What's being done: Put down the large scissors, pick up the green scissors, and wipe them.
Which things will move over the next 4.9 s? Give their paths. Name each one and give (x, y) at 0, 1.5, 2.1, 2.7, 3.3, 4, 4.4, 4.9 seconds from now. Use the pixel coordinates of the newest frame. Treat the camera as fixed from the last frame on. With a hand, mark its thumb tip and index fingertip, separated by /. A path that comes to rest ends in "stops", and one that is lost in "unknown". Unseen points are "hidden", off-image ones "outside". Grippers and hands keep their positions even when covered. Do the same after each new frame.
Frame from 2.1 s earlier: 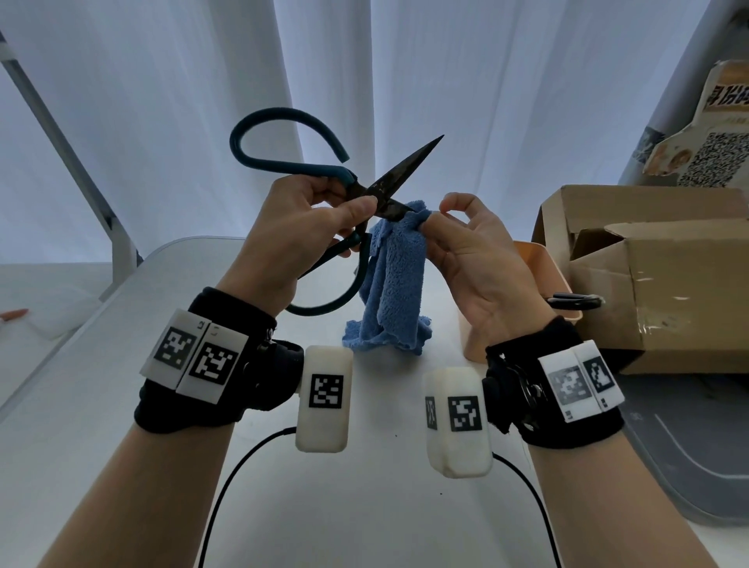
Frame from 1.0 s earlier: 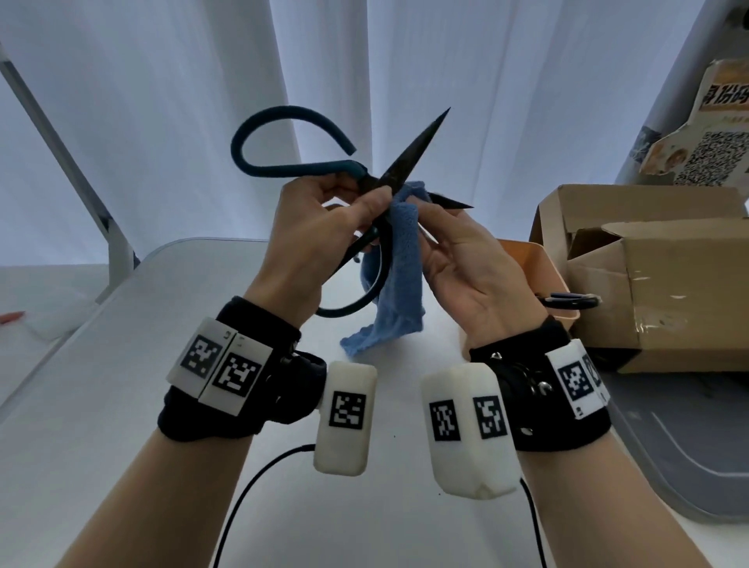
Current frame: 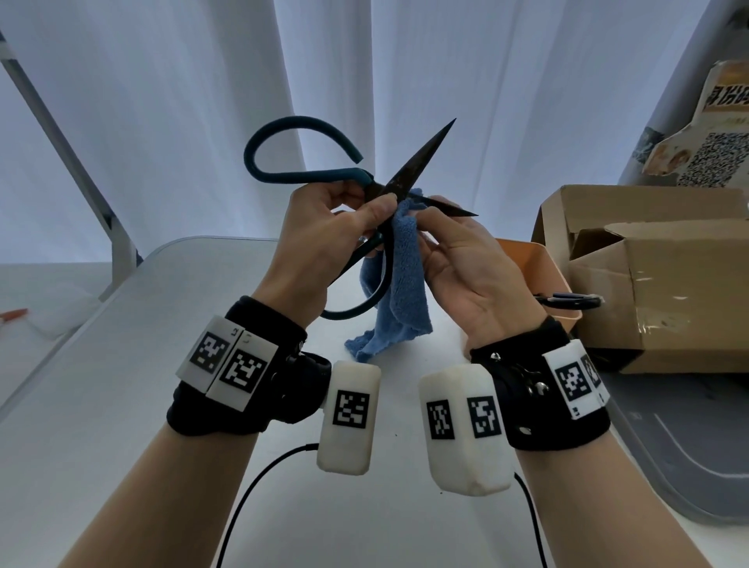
large scissors with teal-green loop handles: (386, 197) (340, 176) (374, 192) (364, 194) (328, 191) (357, 235) stops
blue cleaning cloth: (400, 281) (401, 275) (407, 279) (405, 281) (420, 280) (382, 312) stops
left hand: (390, 193)/(383, 198) (343, 174)/(343, 179) (377, 190)/(373, 197) (367, 194)/(363, 194) (328, 192)/(327, 185) (355, 242)/(359, 228) (358, 240)/(361, 222) (356, 237)/(357, 221)
right hand: (406, 210)/(407, 206) (436, 209)/(445, 208) (426, 202)/(440, 200) (425, 206)/(446, 200) (448, 205)/(455, 198) (391, 263)/(386, 234) (390, 263)/(377, 229) (394, 258)/(381, 224)

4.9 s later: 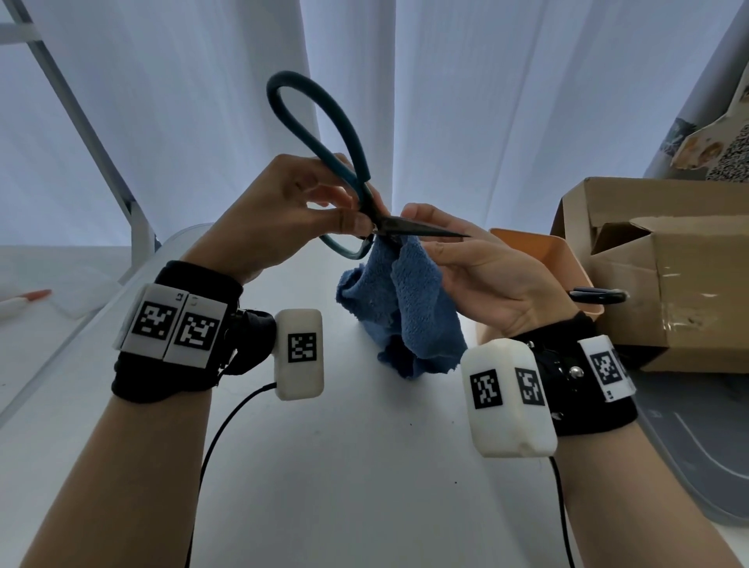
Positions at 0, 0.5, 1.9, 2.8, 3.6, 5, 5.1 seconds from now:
large scissors with teal-green loop handles: (377, 218) (368, 203) (378, 212) (348, 198) (327, 183) (351, 171) (345, 170)
blue cleaning cloth: (404, 303) (409, 289) (410, 297) (414, 295) (426, 298) (412, 268) (415, 269)
left hand: (379, 224)/(380, 207) (368, 202)/(365, 197) (379, 210)/(377, 207) (352, 200)/(350, 196) (327, 181)/(329, 183) (356, 175)/(351, 171) (348, 173)/(346, 171)
right hand: (416, 246)/(404, 211) (409, 210)/(395, 209) (401, 238)/(402, 227) (409, 238)/(419, 223) (425, 225)/(438, 218) (440, 200)/(436, 188) (444, 200)/(441, 188)

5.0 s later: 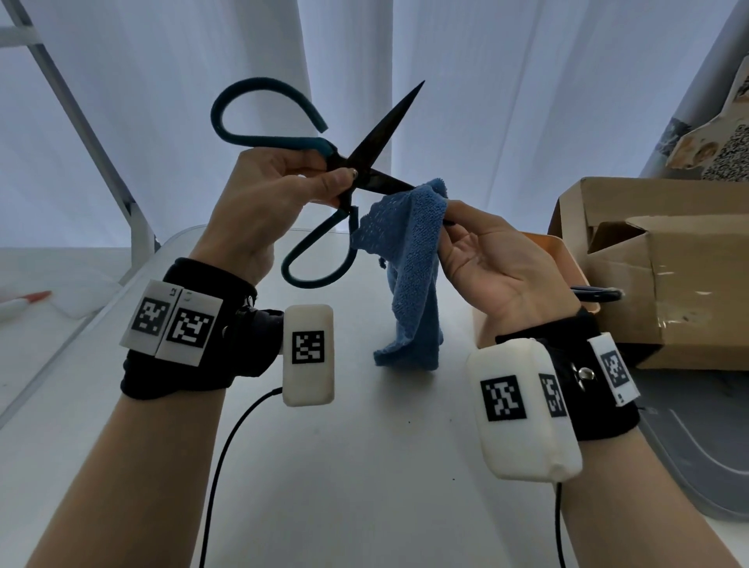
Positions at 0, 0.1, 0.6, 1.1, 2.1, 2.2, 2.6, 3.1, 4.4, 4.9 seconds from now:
large scissors with teal-green loop handles: (349, 172) (343, 171) (331, 172) (376, 187) (387, 191) (405, 195) (450, 213) (434, 231) (413, 244) (404, 251)
blue cleaning cloth: (410, 267) (413, 268) (396, 307) (381, 319) (381, 319) (381, 319) (381, 319) (381, 319) (378, 292) (373, 294)
left hand: (354, 176)/(349, 172) (346, 173)/(344, 172) (344, 171)/(337, 146) (401, 185)/(404, 182) (383, 212)/(373, 210) (397, 211)/(388, 211) (438, 253)/(439, 236) (343, 332)/(313, 322) (381, 238)/(391, 231) (384, 239)/(366, 224)
right hand: (436, 200)/(433, 189) (441, 200)/(438, 188) (406, 243)/(398, 234) (405, 176)/(368, 202) (463, 181)/(442, 185) (452, 186)/(457, 182) (449, 195)/(454, 200) (430, 208)/(434, 208) (412, 211)/(406, 209) (411, 234)/(409, 212)

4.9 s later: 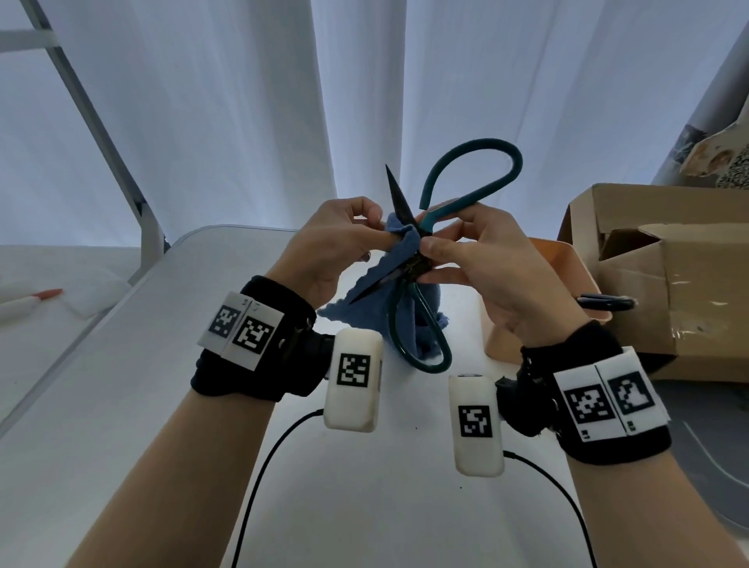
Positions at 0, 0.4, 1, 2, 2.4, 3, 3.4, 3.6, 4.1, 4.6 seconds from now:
large scissors with teal-green loop handles: (414, 256) (412, 260) (414, 265) (414, 260) (419, 261) (422, 264) (422, 261) (421, 261) (415, 259) (432, 240)
left hand: (394, 244)/(377, 229) (382, 244)/(368, 221) (391, 250)/(370, 225) (398, 225)/(364, 221) (395, 228)/(373, 222) (401, 242)/(376, 224) (403, 233)/(375, 220) (397, 235)/(372, 218) (386, 232)/(366, 216) (384, 217)/(373, 197)
right hand: (422, 239)/(420, 217) (419, 246)/(419, 222) (422, 250)/(418, 229) (423, 245)/(421, 222) (425, 244)/(423, 221) (420, 239)/(426, 215) (426, 237)/(424, 209) (424, 237)/(422, 208) (420, 237)/(419, 209) (438, 218)/(444, 186)

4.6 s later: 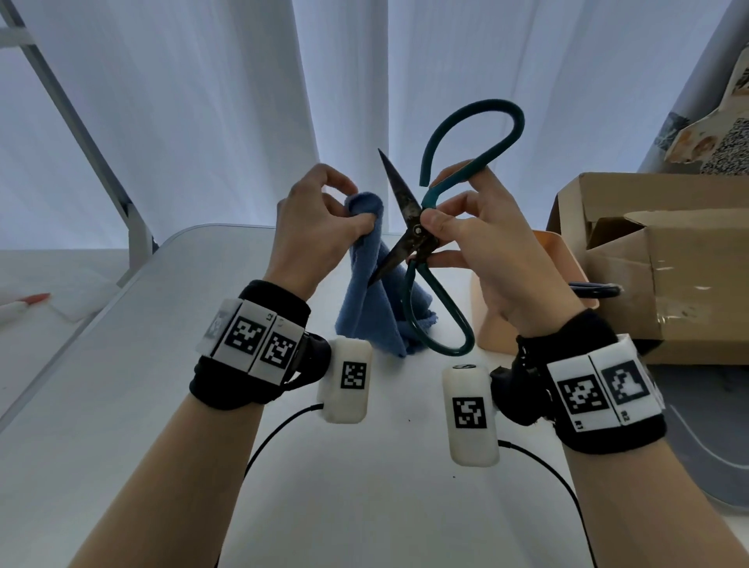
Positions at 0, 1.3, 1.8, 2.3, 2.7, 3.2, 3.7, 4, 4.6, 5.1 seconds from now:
large scissors with teal-green loop handles: (419, 233) (418, 244) (449, 213) (430, 222) (426, 232) (426, 239) (427, 242) (431, 242) (417, 253) (422, 258)
blue cleaning cloth: (373, 285) (372, 289) (363, 276) (365, 285) (385, 284) (383, 278) (347, 251) (379, 275) (375, 300) (376, 299)
left hand: (371, 211)/(359, 191) (382, 223)/(383, 221) (344, 192)/(341, 188) (361, 211)/(361, 216) (392, 219)/(397, 218) (401, 228)/(366, 208) (372, 189)/(352, 164) (425, 204)/(429, 191) (399, 221)/(402, 219) (407, 234)/(411, 236)
right hand: (424, 211)/(429, 178) (421, 218)/(420, 187) (450, 184)/(454, 146) (434, 201)/(438, 168) (428, 206)/(433, 179) (427, 214)/(427, 185) (432, 221)/(432, 200) (435, 217)/(435, 194) (418, 236)/(416, 201) (423, 239)/(416, 207)

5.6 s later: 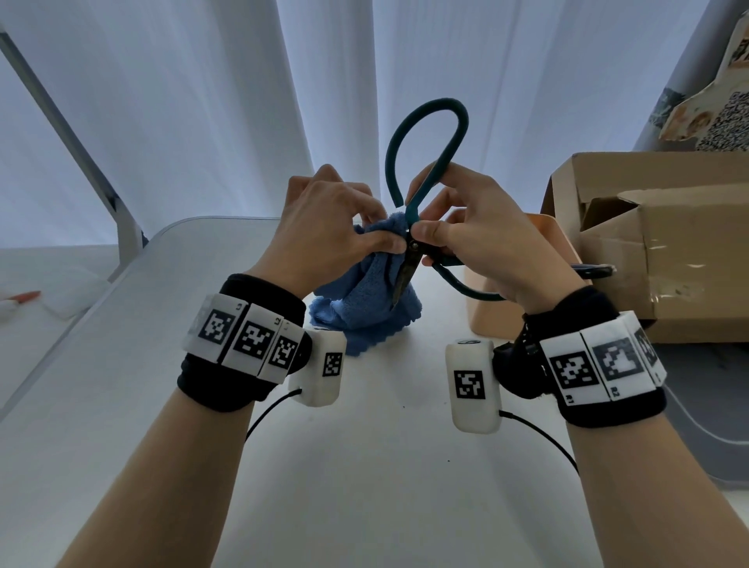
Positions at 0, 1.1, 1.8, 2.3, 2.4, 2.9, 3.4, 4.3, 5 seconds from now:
large scissors with teal-green loop handles: (414, 244) (416, 244) (413, 249) (410, 250) (405, 251) (408, 248) (420, 216) (400, 227) (389, 232)
blue cleaning cloth: (366, 289) (369, 290) (369, 292) (359, 290) (355, 289) (347, 288) (365, 274) (395, 286) (388, 277)
left hand: (413, 234)/(394, 231) (405, 224)/(408, 215) (397, 230)/(397, 228) (383, 233)/(382, 226) (377, 234)/(376, 229) (353, 233)/(352, 229) (333, 198)/(333, 204) (380, 206)/(370, 203) (358, 199)/(316, 196)
right hand: (413, 224)/(405, 192) (415, 227)/(408, 195) (412, 228)/(405, 195) (411, 232)/(405, 200) (407, 232)/(401, 200) (409, 227)/(405, 196) (427, 196)/(434, 182) (401, 200)/(414, 181) (393, 210)/(403, 186)

